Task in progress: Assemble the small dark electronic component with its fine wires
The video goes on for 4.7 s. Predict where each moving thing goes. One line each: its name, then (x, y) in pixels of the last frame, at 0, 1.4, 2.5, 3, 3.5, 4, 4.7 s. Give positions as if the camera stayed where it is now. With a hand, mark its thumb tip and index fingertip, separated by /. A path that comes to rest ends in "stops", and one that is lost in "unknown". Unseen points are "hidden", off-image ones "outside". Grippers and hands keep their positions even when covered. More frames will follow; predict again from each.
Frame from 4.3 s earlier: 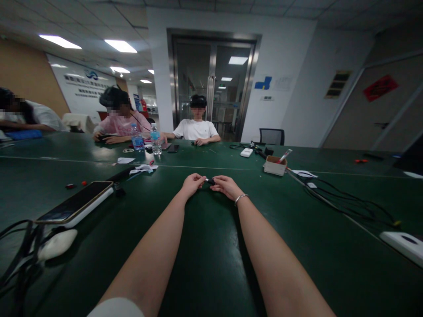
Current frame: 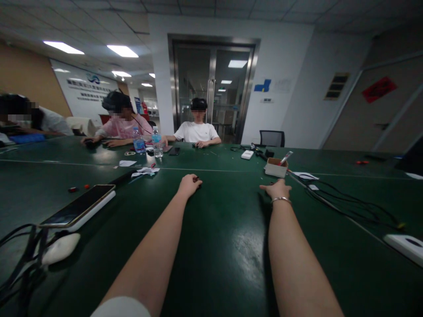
small black component with metal tip: (197, 180) (211, 184) stops
left hand: (201, 182)/(199, 181) (207, 177)/(206, 190) (208, 182)/(208, 180) stops
right hand: (262, 182)/(280, 177) (213, 188)/(213, 180) (213, 181)/(214, 184) stops

